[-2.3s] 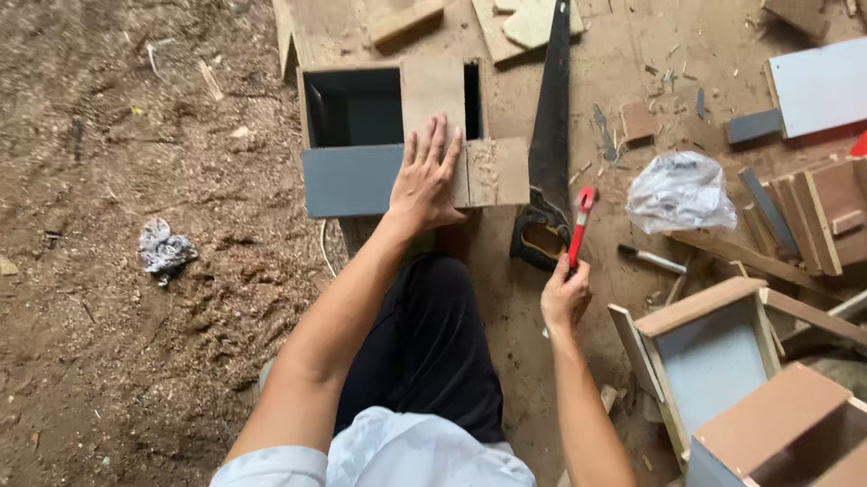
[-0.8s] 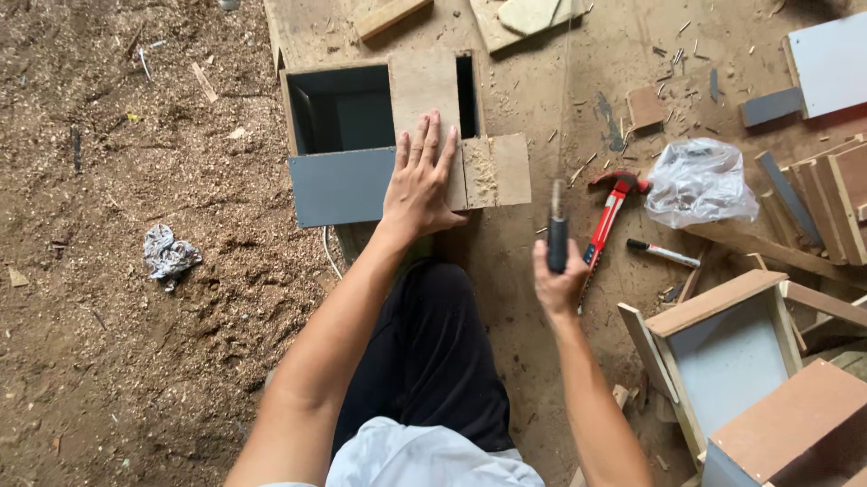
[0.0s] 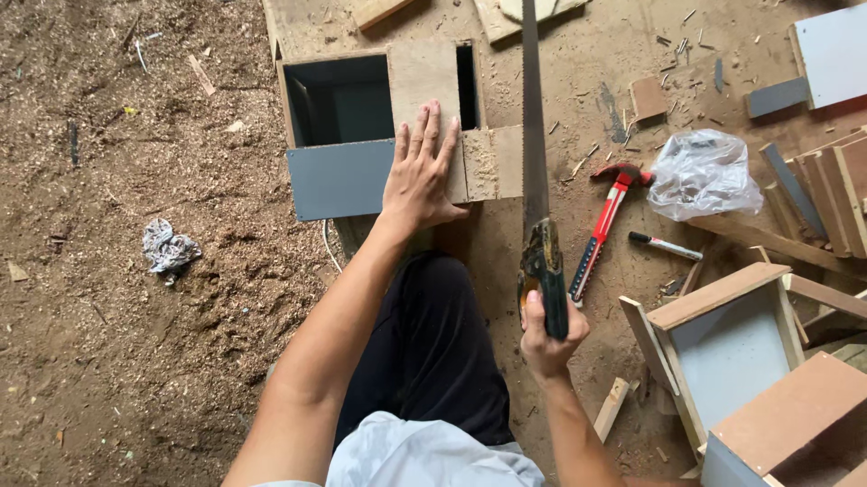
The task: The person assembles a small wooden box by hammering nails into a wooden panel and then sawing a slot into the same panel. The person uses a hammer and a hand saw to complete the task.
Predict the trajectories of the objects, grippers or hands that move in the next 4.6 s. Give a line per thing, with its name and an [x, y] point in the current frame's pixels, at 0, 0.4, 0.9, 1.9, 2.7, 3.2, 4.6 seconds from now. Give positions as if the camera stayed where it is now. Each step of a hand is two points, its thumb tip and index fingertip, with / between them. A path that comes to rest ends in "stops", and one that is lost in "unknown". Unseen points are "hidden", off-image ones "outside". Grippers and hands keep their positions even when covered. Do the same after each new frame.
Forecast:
hand saw: [536, 183] [505, 205] [504, 214] [506, 224] [486, 210] [495, 200] [502, 269]
left hand: [467, 217]/[452, 117] [467, 219]/[457, 118] [466, 217]/[451, 116] [471, 209]/[464, 116] [474, 211]/[462, 120] [475, 211]/[465, 123] [477, 214]/[471, 124]
right hand: [534, 292]/[530, 306] [516, 304]/[517, 316] [509, 299]/[509, 319] [507, 308]/[502, 323] [500, 280]/[509, 308] [511, 258]/[518, 282] [528, 346]/[535, 376]

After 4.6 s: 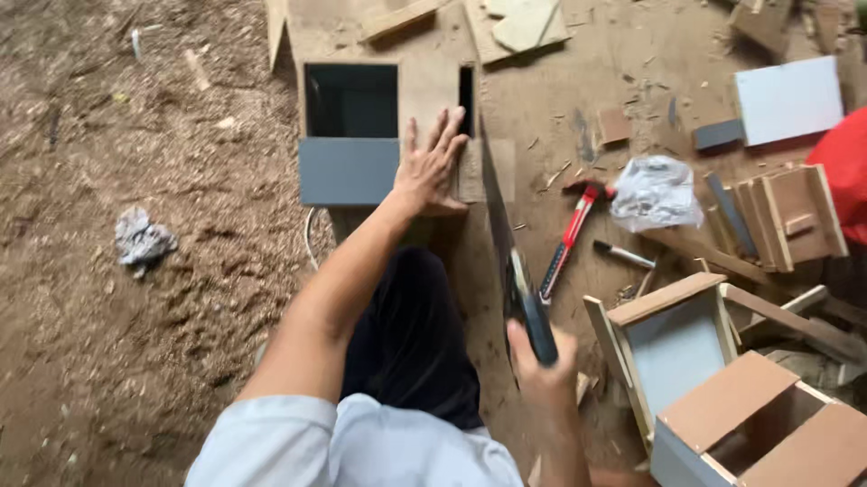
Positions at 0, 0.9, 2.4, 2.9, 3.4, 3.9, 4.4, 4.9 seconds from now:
hand saw: [501, 230] [495, 206] [490, 183] [496, 219] [501, 246] [498, 216] [491, 164] [508, 260]
left hand: [464, 220]/[463, 140] [463, 224]/[461, 145] [461, 221]/[459, 140] [461, 221]/[457, 140] [464, 223]/[465, 143] [461, 177]/[475, 130] [465, 217]/[460, 136] [466, 215]/[458, 136]
right hand: [512, 327]/[518, 355] [498, 264]/[501, 286] [482, 272]/[483, 292] [499, 304]/[504, 328] [503, 323]/[506, 350] [491, 289]/[501, 313] [495, 242]/[502, 263] [518, 351]/[524, 373]

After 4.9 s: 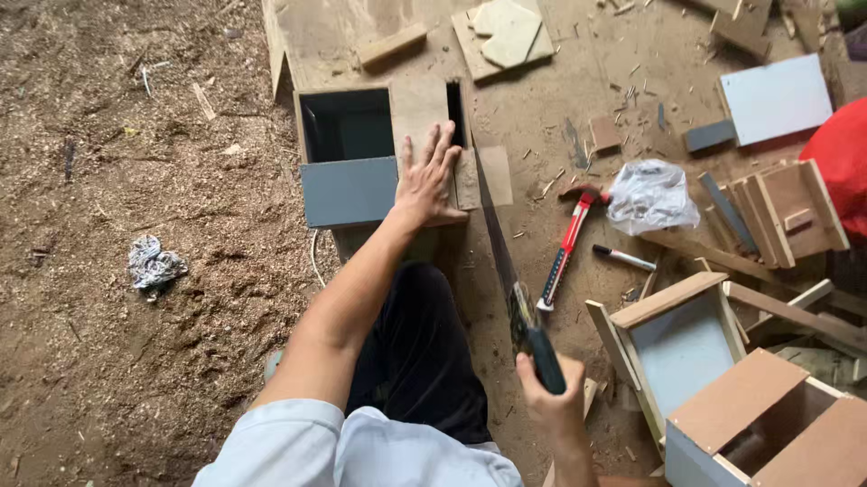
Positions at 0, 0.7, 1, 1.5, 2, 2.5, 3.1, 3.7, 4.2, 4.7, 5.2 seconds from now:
hand saw: [504, 264] [496, 259] [492, 229] [485, 232] [482, 202] [493, 258] [531, 216] [544, 187] stops
small rectangular plywood piece: [497, 174] [497, 174] [497, 174] [497, 174] [497, 174] [497, 174] [497, 174] [497, 174] [542, 86] [516, 113] [505, 107]
wooden box with grey and plywood panels: [386, 154] [376, 149] [375, 152] [379, 156] [381, 173] [380, 175] [382, 176] [391, 168] [394, 181] [392, 171] [393, 170]
left hand: [462, 222]/[452, 145] [457, 216]/[446, 141] [459, 217]/[446, 143] [457, 226]/[453, 143] [460, 237]/[447, 159] [457, 237]/[446, 161] [458, 242]/[450, 166] [454, 250]/[459, 177] [467, 231]/[460, 190] [452, 204]/[437, 167] [455, 204]/[439, 166]
right hand: [518, 353]/[524, 374] [505, 347]/[511, 365] [499, 309]/[505, 325] [491, 320]/[498, 338] [486, 273]/[490, 292] [498, 345]/[502, 363] [502, 296]/[513, 296] [505, 230]/[509, 226] [507, 145]/[516, 135] [476, 160]/[490, 148] [479, 168]/[491, 161]

